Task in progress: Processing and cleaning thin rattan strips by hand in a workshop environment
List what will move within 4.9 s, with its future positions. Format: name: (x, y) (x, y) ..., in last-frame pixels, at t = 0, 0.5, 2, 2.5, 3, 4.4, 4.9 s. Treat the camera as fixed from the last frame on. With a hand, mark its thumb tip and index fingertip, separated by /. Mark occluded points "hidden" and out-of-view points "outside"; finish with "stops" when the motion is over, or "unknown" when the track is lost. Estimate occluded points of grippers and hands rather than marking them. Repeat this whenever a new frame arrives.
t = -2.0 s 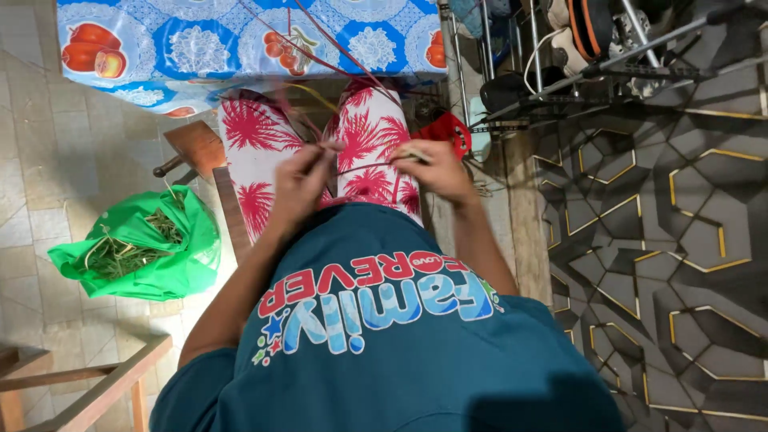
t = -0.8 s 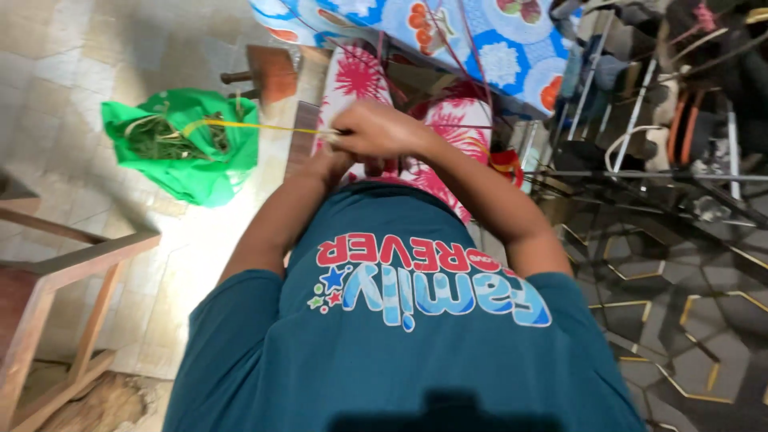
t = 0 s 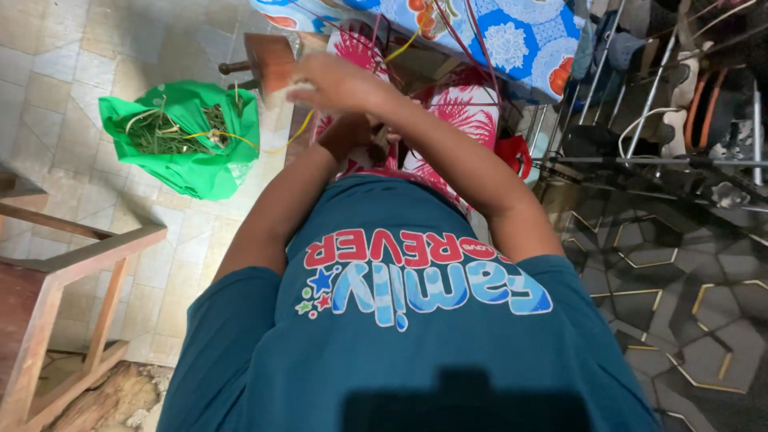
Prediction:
knife with wooden handle: (379, 144) hidden (385, 135) (384, 108) (375, 98) hidden (396, 145)
thin red rattan strip: (450, 106) (463, 97) (440, 105) (430, 113) (431, 105) (409, 127) (401, 133)
thin yellow rattan strip: (298, 132) (305, 107) hidden (488, 50) stops
left hand: (336, 239)/(334, 241) (327, 272)/(326, 272) (419, 105)/(417, 112) (416, 95)/(411, 101) (401, 89)/(401, 72) (375, 104)/(374, 122) (431, 153)/(404, 166)
right hand: (287, 97)/(300, 94) (330, 99)/(325, 97) unknown

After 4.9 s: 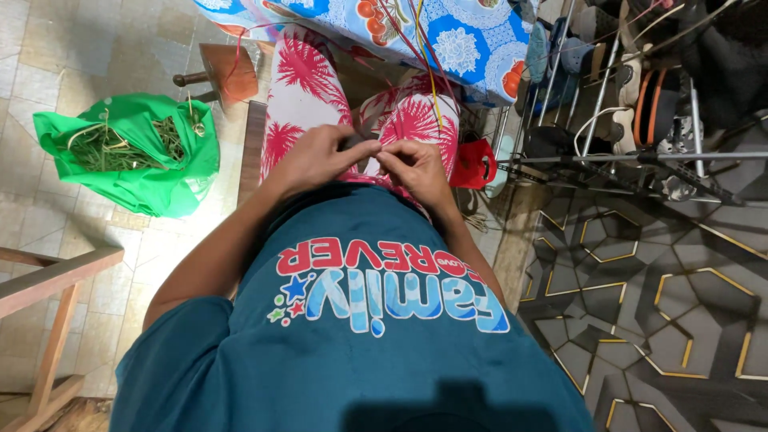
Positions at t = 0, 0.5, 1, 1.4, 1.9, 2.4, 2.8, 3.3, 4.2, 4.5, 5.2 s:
knife with wooden handle: (349, 142) (357, 125) (312, 97) (343, 129) (374, 161) (394, 158) (363, 139) (285, 133) (391, 161) (401, 172) (377, 153)
thin red rattan strip: (354, 130) (349, 129) (353, 127) (376, 86) (327, 116) (317, 121) (336, 120) (381, 100) (338, 131) (376, 139) (320, 96)
left hand: (383, 147)/(360, 162) (366, 122)/(345, 156) (329, 85)/(311, 128) (193, 14)/(195, 72) (394, 183)/(368, 182) (405, 169)/(371, 191) (378, 141)/(352, 176) (311, 93)/(291, 137) (401, 175)/(377, 177) (407, 186)/(382, 180) (393, 163)/(369, 181)
right hand: (379, 155)/(376, 155) (376, 152)/(373, 151) (418, 172)/(415, 171) (448, 182)/(443, 182) (404, 183)/(400, 179) (402, 177)/(397, 175) (413, 173)/(408, 170) (453, 160)/(448, 159) (410, 181)/(402, 185) (406, 189)/(394, 192) (394, 171)/(387, 170)

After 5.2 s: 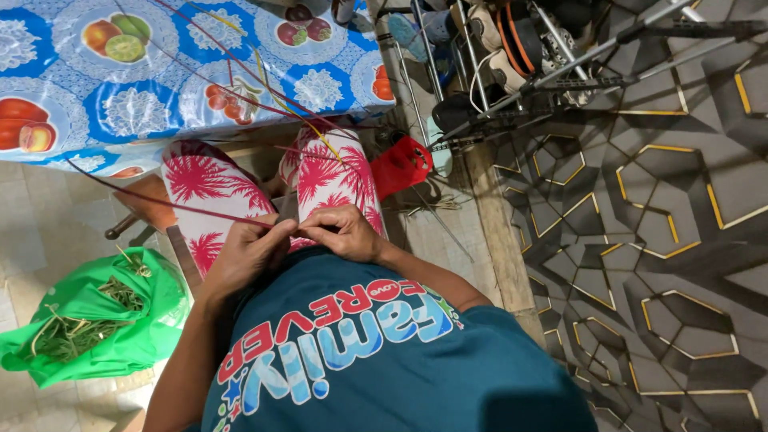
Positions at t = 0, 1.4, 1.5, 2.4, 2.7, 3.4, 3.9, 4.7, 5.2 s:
knife with wooden handle: (276, 224) (282, 228) (282, 224) (0, 334) (86, 302) (270, 232) (264, 221) (259, 216) (297, 215)
thin red rattan strip: (192, 209) (217, 224) (222, 227) (378, 172) (294, 204) (302, 231) (297, 216) (309, 203) (281, 215)
left hand: (296, 224)/(283, 251) (297, 235)/(287, 251) (294, 233)/(288, 253) outside (259, 239)/(258, 232) (301, 235)/(297, 226) (297, 219)/(294, 223) (266, 213)/(272, 210) (310, 218)/(293, 244)
right hand: (301, 231)/(294, 233) (304, 234)/(302, 239) (304, 233)/(303, 238) (397, 191)/(393, 196) (339, 218)/(334, 224) (309, 231)/(313, 241) (309, 217)/(303, 212) (326, 207)/(322, 207) (316, 220)/(311, 225)

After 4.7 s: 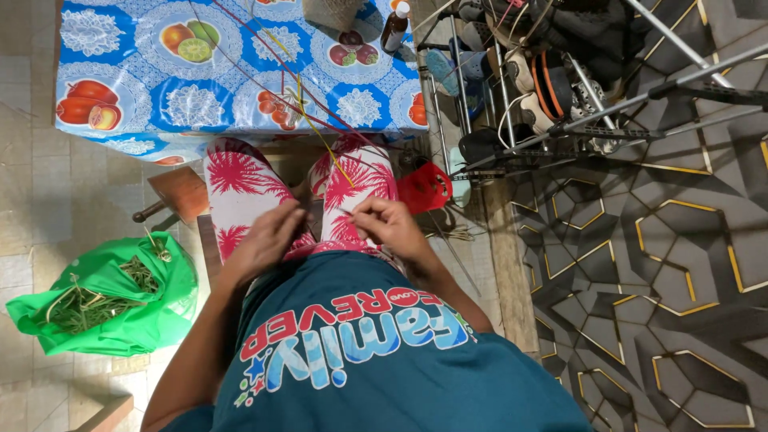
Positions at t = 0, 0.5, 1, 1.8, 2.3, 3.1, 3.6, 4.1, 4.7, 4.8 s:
knife with wooden handle: (292, 216) (329, 219) (226, 224) (325, 220) (323, 221) (320, 224) (325, 221) (332, 219) (86, 184) (149, 195)
thin red rattan strip: (341, 210) (314, 217) (299, 214) (303, 215) (315, 220) (330, 226) (312, 212) (308, 208) hidden hidden
left hand: (300, 214)/(304, 212) (341, 224)/(321, 246) (248, 194)/(247, 233) (341, 228)/(314, 261) (124, 179)/(138, 217) (328, 241)/(323, 223) (218, 184)/(211, 176) (349, 228)/(328, 243) (159, 163)/(165, 185) (160, 158)/(169, 174)
right hand: (356, 216)/(352, 215) (345, 227)/(340, 231) (372, 227)/(366, 226) (346, 235)/(339, 236) (395, 222)/(392, 222) (349, 234)/(347, 238) (385, 233)/(383, 237) (355, 227)/(352, 228) (433, 211)/(427, 215) (449, 203)/(445, 207)

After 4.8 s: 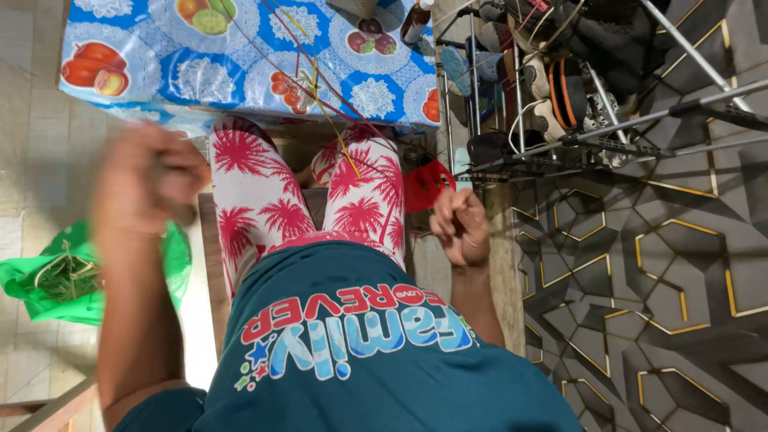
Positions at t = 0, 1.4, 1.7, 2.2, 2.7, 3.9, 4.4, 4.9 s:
knife with wooden handle: (156, 168) (329, 178) (347, 160) (347, 171) (220, 161) (288, 166) (314, 166) (335, 167)
thin red rattan strip: hidden (272, 137) (313, 152) (286, 156) (290, 152) (226, 185) (365, 150) (229, 175)
left hand: (171, 131)/(177, 148) (357, 182)/(334, 203) (359, 161)/(354, 190) (358, 174)/(356, 198) (228, 120)/(233, 163) (300, 142)/(297, 171) (204, 197)/(223, 173) (343, 181)/(337, 170)
right hand: (458, 204)/(453, 207) (380, 160)/(383, 169) (370, 165)/(372, 174) (365, 177)/(367, 180) (405, 180)/(407, 181) (375, 172)/(380, 178) (396, 158)/(398, 164) (354, 171)/(358, 172)

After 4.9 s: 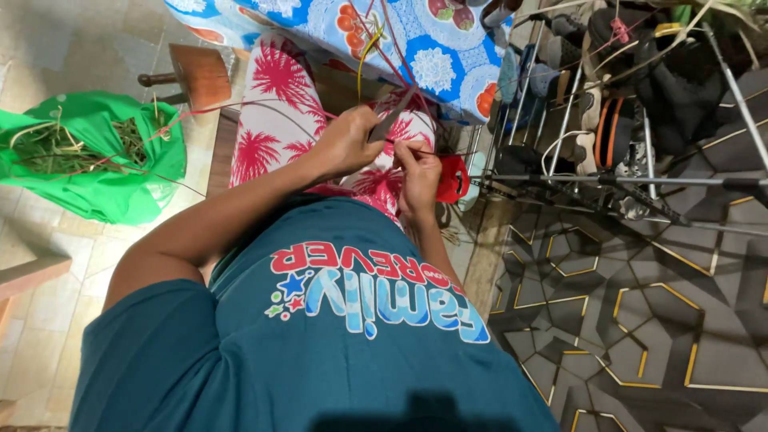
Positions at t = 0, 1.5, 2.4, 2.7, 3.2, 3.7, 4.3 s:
knife with wooden handle: (379, 132) (385, 142) (246, 38) (301, 82) (378, 143) (256, 48) (372, 149)
thin red rattan strip: (270, 103) (397, 150) (353, 104) (366, 121) (311, 127) (348, 108) (356, 101)
left hand: (382, 149)/(379, 136) (386, 162)/(381, 156) (257, 53)/(255, 59) (251, 41)/(244, 60) (383, 160)/(377, 153) (263, 63)/(256, 70) (395, 155)/(366, 173)
right hand: (396, 143)/(401, 145) (407, 149)/(411, 152) (460, 176)/(461, 181) (430, 157)/(430, 157) (401, 155)/(404, 157) (437, 167)/(442, 172) (414, 141)/(411, 146)

